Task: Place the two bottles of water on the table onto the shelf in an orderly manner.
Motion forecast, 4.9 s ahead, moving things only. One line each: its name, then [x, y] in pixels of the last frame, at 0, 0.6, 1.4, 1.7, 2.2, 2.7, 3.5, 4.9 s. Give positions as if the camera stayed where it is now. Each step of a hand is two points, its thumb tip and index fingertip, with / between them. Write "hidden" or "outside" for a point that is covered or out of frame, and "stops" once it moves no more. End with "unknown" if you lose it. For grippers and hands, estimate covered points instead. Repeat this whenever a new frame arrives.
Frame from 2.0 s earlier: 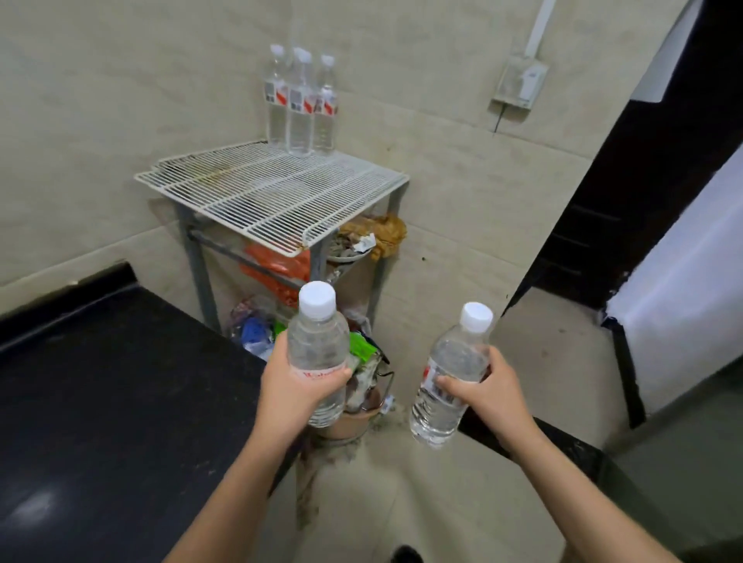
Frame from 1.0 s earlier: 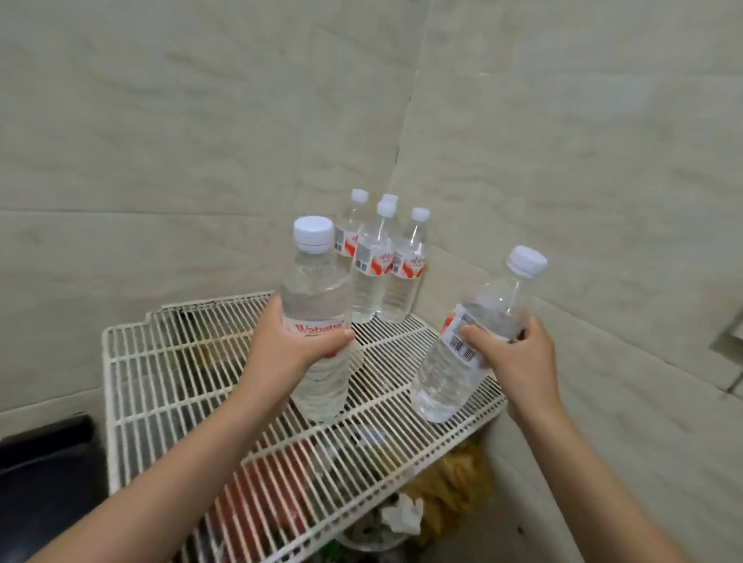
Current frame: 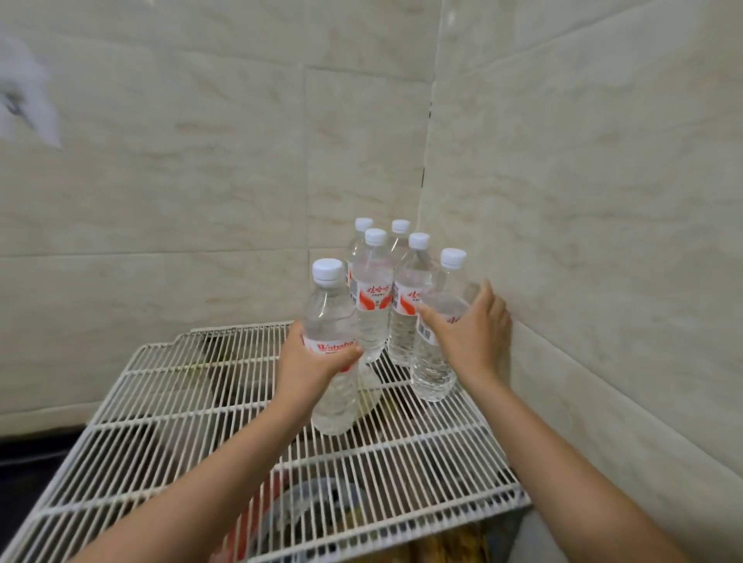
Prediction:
clear water bottle with white cap: [332, 346] [350, 354] [377, 325] [377, 328] [387, 324] stops
left hand: [365, 351]/[338, 324] [364, 373]/[392, 344] [282, 405]/[260, 379] [281, 413]/[261, 388] [278, 413]/[264, 389] [280, 418]/[265, 395] outside unknown
right hand: [417, 303]/[482, 278] [344, 269]/[322, 254] [360, 252]/[379, 244] [359, 252]/[375, 247] [378, 252]/[394, 248] [373, 259]/[399, 237] outside/[32, 424] unknown

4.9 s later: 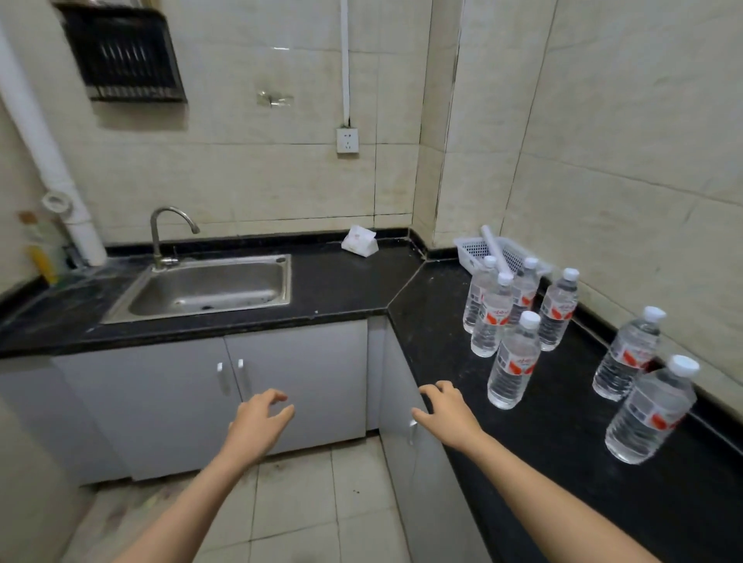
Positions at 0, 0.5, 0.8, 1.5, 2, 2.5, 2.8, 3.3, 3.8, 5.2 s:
clear water bottle with white cap: [478, 295] [478, 295] [478, 295] [478, 295] [480, 293] [469, 298] [452, 292] [433, 321] [395, 490] hidden
clear water bottle with white cap: [492, 315] [492, 315] [492, 315] [492, 312] [494, 307] [494, 313] [474, 312] [425, 370] [278, 562] hidden
left hand: [291, 405]/[286, 398] [338, 353]/[339, 353] [357, 329]/[360, 331] [408, 316]/[409, 314] [477, 308]/[488, 287] [462, 305]/[479, 300] [442, 296]/[463, 296] [410, 326]/[444, 324] [348, 482]/[419, 522] unknown
right hand: [412, 407]/[420, 386] [424, 357]/[435, 351] [426, 358]/[436, 359] [473, 320]/[511, 315] [476, 305]/[504, 310] [478, 315]/[509, 315] [457, 309]/[491, 320] [416, 365]/[437, 378] [293, 519]/outside unknown

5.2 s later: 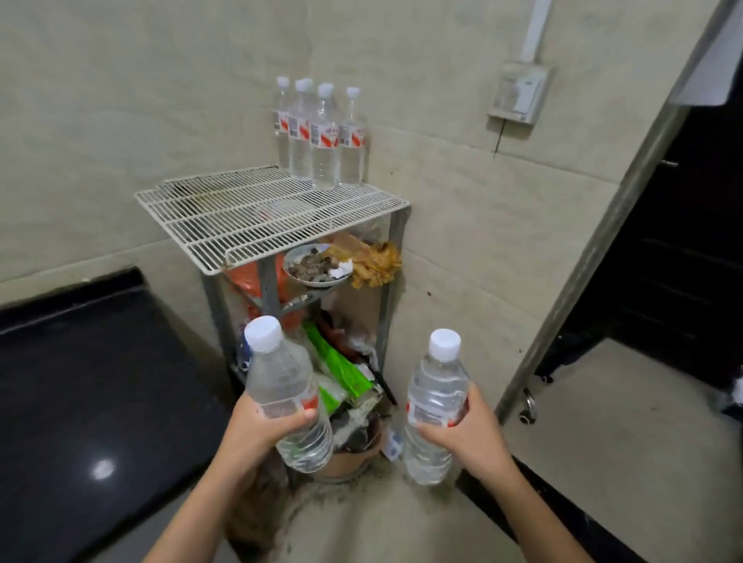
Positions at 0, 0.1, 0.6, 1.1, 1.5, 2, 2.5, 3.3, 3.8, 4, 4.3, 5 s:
clear water bottle with white cap: [287, 395] [288, 370] [200, 164] [180, 129] [179, 145] [193, 144] [225, 143] [232, 134] [231, 129] [235, 121] [235, 121] hidden
clear water bottle with white cap: [435, 406] [432, 372] [373, 178] [280, 130] [254, 123] [260, 125] [262, 120] [262, 120] [262, 120] [262, 120] [262, 120] hidden
left hand: [321, 432]/[305, 379] [324, 395]/[303, 352] [233, 178]/[223, 159] [210, 130]/[194, 125] [211, 138]/[188, 138] [222, 134]/[201, 137] [245, 140]/[238, 129] [222, 197]/[204, 189] [216, 190]/[199, 181] [200, 180]/[181, 168] [151, 214]/[119, 206] outside
right hand: [409, 430]/[434, 386] [410, 393]/[431, 353] [354, 207]/[363, 175] [264, 139]/[282, 124] [239, 126]/[261, 121] [247, 129]/[273, 123] [205, 98]/[197, 88] [216, 86]/[217, 82] [221, 88]/[218, 62] [227, 107]/[215, 87] [198, 165]/[187, 157] outside

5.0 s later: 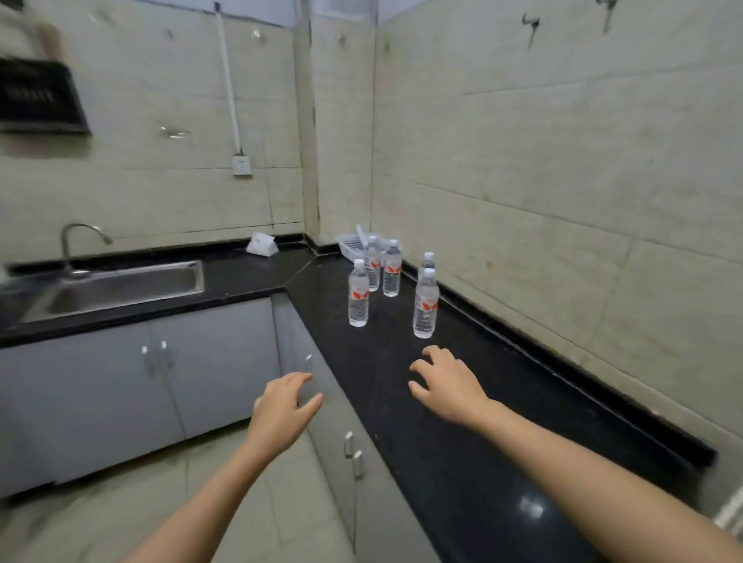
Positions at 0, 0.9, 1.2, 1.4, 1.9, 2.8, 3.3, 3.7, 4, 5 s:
clear water bottle with white cap: [373, 263] [373, 263] [373, 263] [373, 263] [373, 263] [373, 263] [373, 262] [368, 264] [355, 266] [317, 320]
clear water bottle with white cap: [359, 293] [359, 293] [359, 293] [359, 293] [359, 293] [376, 290] [378, 292] [376, 291] [369, 288] [281, 350]
left hand: [319, 388]/[310, 366] [203, 334]/[199, 328] [224, 306]/[220, 303] [240, 298]/[238, 295] [278, 276]/[282, 273] [356, 265]/[355, 252] [379, 264]/[372, 258] [366, 266]/[375, 258] [348, 267]/[364, 264] [303, 313]/[330, 325]
right hand: [409, 378]/[412, 363] [299, 329]/[305, 327] [318, 309]/[324, 310] [324, 306]/[330, 308] [341, 300]/[358, 302] [369, 284]/[388, 290] [369, 288]/[388, 293] [369, 286]/[385, 292] [364, 284]/[376, 289] [290, 344]/[289, 350]

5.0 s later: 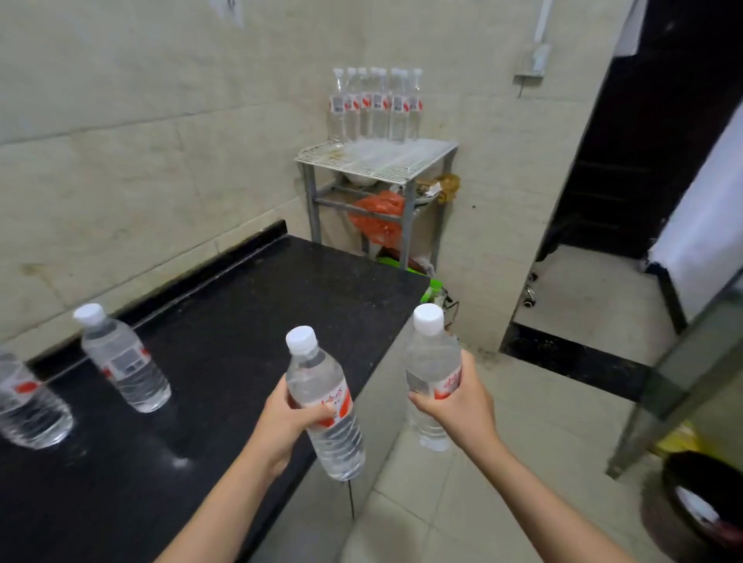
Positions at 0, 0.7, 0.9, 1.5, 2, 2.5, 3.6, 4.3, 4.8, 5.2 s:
clear water bottle with white cap: [325, 403] [457, 254] [464, 212] [476, 93] [417, 88] [373, 95] [377, 97] [381, 100] hidden hidden
clear water bottle with white cap: [433, 377] [535, 261] [532, 213] [518, 146] [465, 94] [389, 103] [378, 102] [391, 96] hidden hidden
left hand: [337, 418]/[327, 376] [464, 263]/[454, 247] [471, 220]/[461, 209] [477, 108]/[456, 100] [416, 99]/[386, 98] [371, 110]/[354, 102] [367, 112]/[353, 102] [364, 147]/[359, 149] [438, 240]/[431, 242] [583, 385]/[572, 389]
right hand: [406, 395]/[435, 350] [516, 270]/[540, 247] [513, 226]/[538, 204] [503, 160]/[519, 140] [453, 106]/[462, 88] [378, 107]/[388, 95] [377, 125]/[375, 111] [385, 140]/[373, 137] [422, 199]/[407, 200] [456, 297]/[441, 305]

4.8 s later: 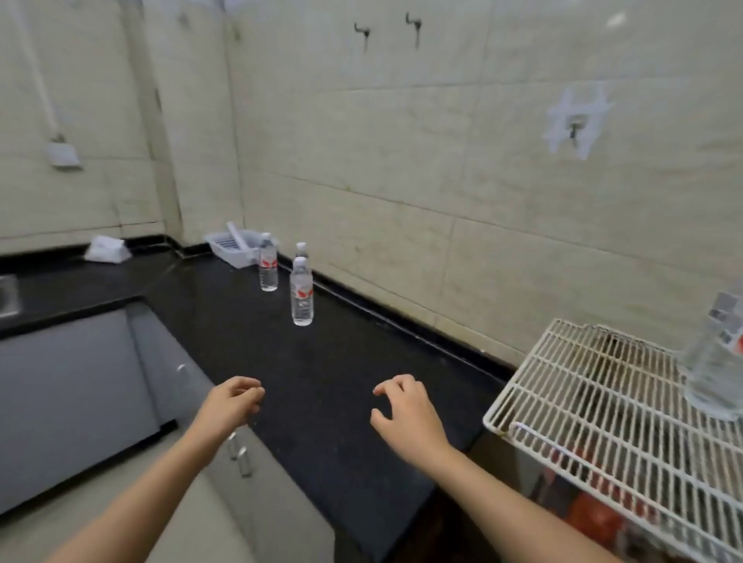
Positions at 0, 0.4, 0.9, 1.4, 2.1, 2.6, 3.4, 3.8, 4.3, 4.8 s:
clear water bottle with white cap: [268, 262] [268, 262] [268, 262] [268, 262] [268, 262] [268, 262] [275, 262] [260, 268] [233, 286] [180, 343]
clear water bottle with white cap: [302, 255] [302, 255] [302, 255] [302, 255] [302, 255] [302, 255] [295, 262] [264, 262] [216, 288] [102, 350]
left hand: [262, 390]/[267, 387] outside/[9, 431] [16, 393]/[24, 391] [85, 326]/[88, 325] [203, 275]/[206, 275] [253, 264]/[254, 263] [275, 261]/[278, 252] [253, 271]/[265, 257] [218, 284]/[243, 279] [151, 337]/[196, 336]
right hand: [373, 402]/[374, 383] [210, 437]/[219, 426] [182, 382]/[191, 375] [187, 321]/[192, 317] [254, 285]/[266, 283] [276, 277]/[293, 275] [292, 270]/[311, 271] [265, 275]/[279, 271] [221, 305]/[232, 301] [127, 368]/[130, 374]

